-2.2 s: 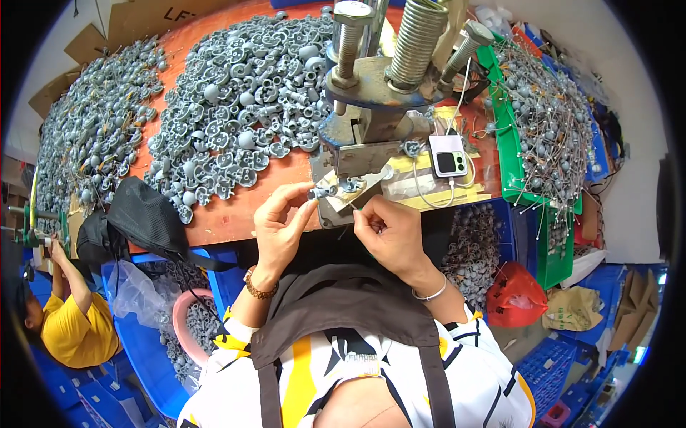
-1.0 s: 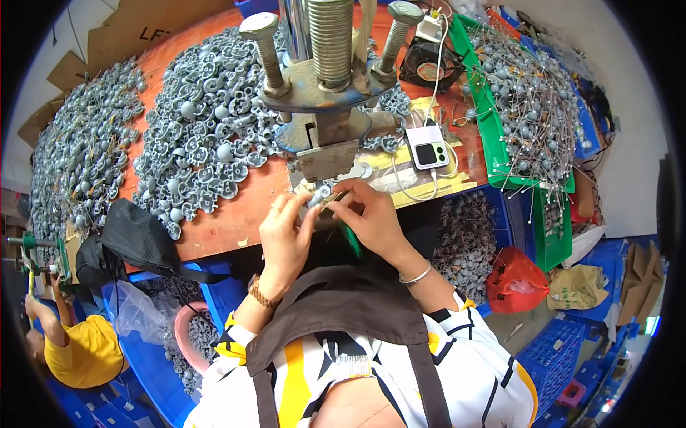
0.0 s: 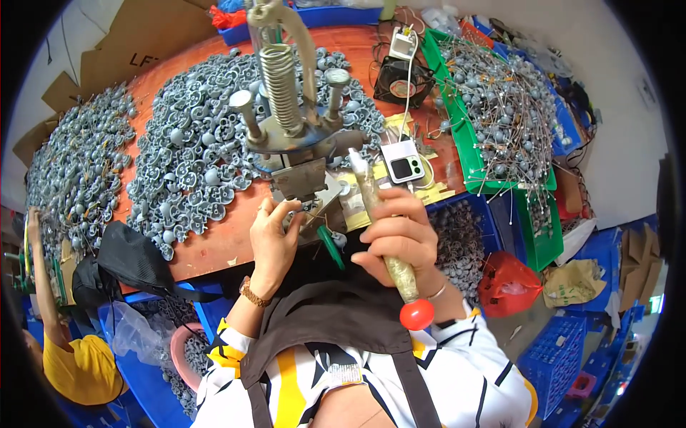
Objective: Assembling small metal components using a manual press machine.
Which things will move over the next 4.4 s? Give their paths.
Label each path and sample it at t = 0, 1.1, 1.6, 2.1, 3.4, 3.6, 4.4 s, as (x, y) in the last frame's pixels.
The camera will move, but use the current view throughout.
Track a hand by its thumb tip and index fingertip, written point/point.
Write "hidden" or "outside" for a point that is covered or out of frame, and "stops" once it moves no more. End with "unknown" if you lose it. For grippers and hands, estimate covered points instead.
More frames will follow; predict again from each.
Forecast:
metal cable with gray ball: hidden hidden hidden (476, 139) (311, 224) (311, 225) (312, 231)
small gray plastic sleeve: hidden hidden hidden hidden (289, 214) (293, 215) (321, 229)
left hand: (302, 218)/(298, 207) (203, 170)/(197, 162) (244, 191)/(240, 179) (305, 218)/(298, 201) (276, 214)/(284, 207) (280, 215)/(286, 207) (295, 236)/(297, 217)
right hand: (355, 257)/(372, 245) (466, 145)/(459, 140) (433, 177)/(430, 183) (482, 139)/(479, 130) (323, 231)/(335, 238) (325, 235)/(337, 242) (332, 217)/(327, 216)

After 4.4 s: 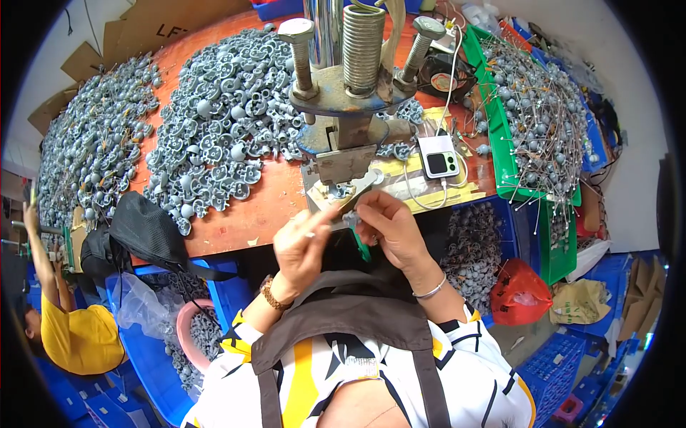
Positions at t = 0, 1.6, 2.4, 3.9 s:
press lever with red knob: hidden (471, 231) (370, 53) (370, 53)
metal cable with gray ball: (343, 219) (343, 207) (284, 237) hidden
small gray plastic sleeve: (352, 218) (339, 191) hidden hidden
gray plastic housing: (339, 192) (342, 190) (278, 231) hidden
left hand: (325, 223)/(329, 203) (331, 201)/(331, 191) (157, 187)/(172, 176) (249, 123)/(235, 118)
right hand: (365, 206)/(360, 205) (434, 216)/(448, 186) (460, 121)/(463, 122) (460, 216)/(461, 211)

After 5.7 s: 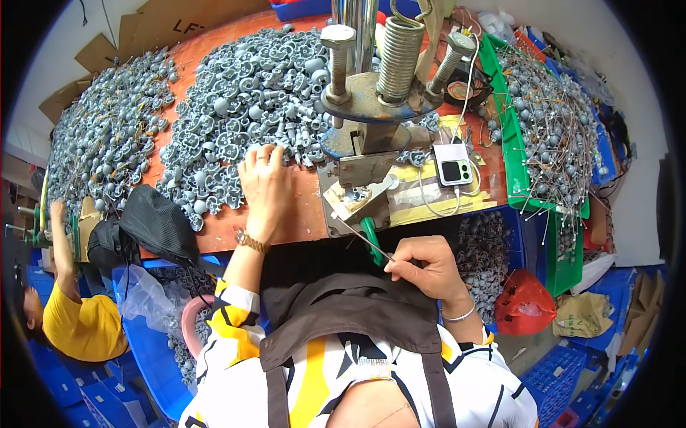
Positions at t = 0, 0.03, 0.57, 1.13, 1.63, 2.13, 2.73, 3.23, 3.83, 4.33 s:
metal cable with gray ball: (364, 239) (363, 239) (342, 218) (347, 218) (369, 248) (409, 252) (353, 244) (344, 198) (353, 203) (361, 210)
small gray plastic sleeve: hidden hidden (319, 184) (329, 195) (370, 246) (433, 261) (382, 223) (336, 189) (351, 197) (355, 197)
left hand: (288, 165)/(287, 149) (283, 164)/(283, 149) (301, 194)/(305, 192) (313, 200)/(324, 190) (367, 254)/(371, 238) (370, 239)/(386, 235) (357, 255)/(353, 243) (334, 200)/(327, 187) (349, 208)/(347, 195) (349, 209)/(351, 199)
right hand: (392, 266)/(390, 264) (392, 265)/(390, 265) (360, 233)/(365, 249) (362, 232)/(365, 248) (378, 247)/(375, 258) (442, 255)/(438, 252) (360, 245)/(359, 242) (351, 202)/(358, 200) (358, 208)/(365, 209) (420, 144)/(418, 143)

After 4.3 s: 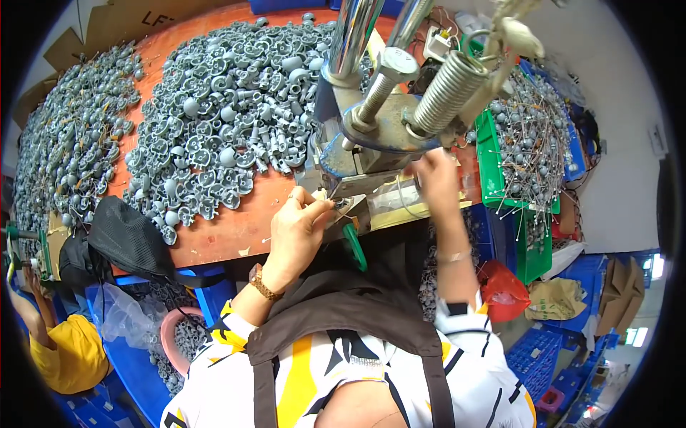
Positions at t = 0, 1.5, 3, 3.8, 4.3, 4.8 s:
metal cable with gray ball: hidden hidden (503, 194) (473, 204) (478, 214) (458, 242)
gray plastic housing: hidden hidden hidden hidden (260, 208) (332, 202)
left hand: (330, 216)/(332, 206) (322, 219)/(323, 197) (87, 239)/(91, 189) (174, 144)/(175, 141) (267, 212)/(264, 189) (349, 208)/(333, 195)
right hand: (403, 150)/(400, 149) (487, 97)/(491, 94) (509, 176)/(509, 161) (503, 199)/(499, 179) (497, 217)/(479, 222) (473, 251)/(454, 252)

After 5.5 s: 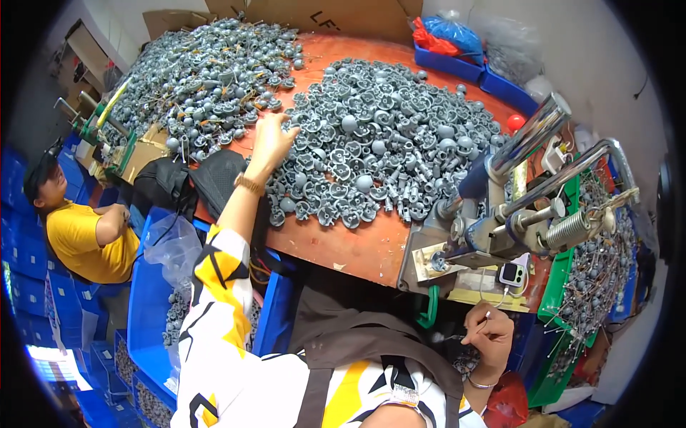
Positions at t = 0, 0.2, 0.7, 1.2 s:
metal cable with gray ball: (472, 330) (449, 339) (437, 309) (424, 278)
left hand: (289, 122)/(283, 114) (285, 129)/(283, 130) (338, 135)/(337, 125) (411, 248)/(415, 219)
right hand: (469, 337)/(470, 336) (468, 330)/(466, 338) (474, 320)/(471, 329) (431, 295)/(431, 312)

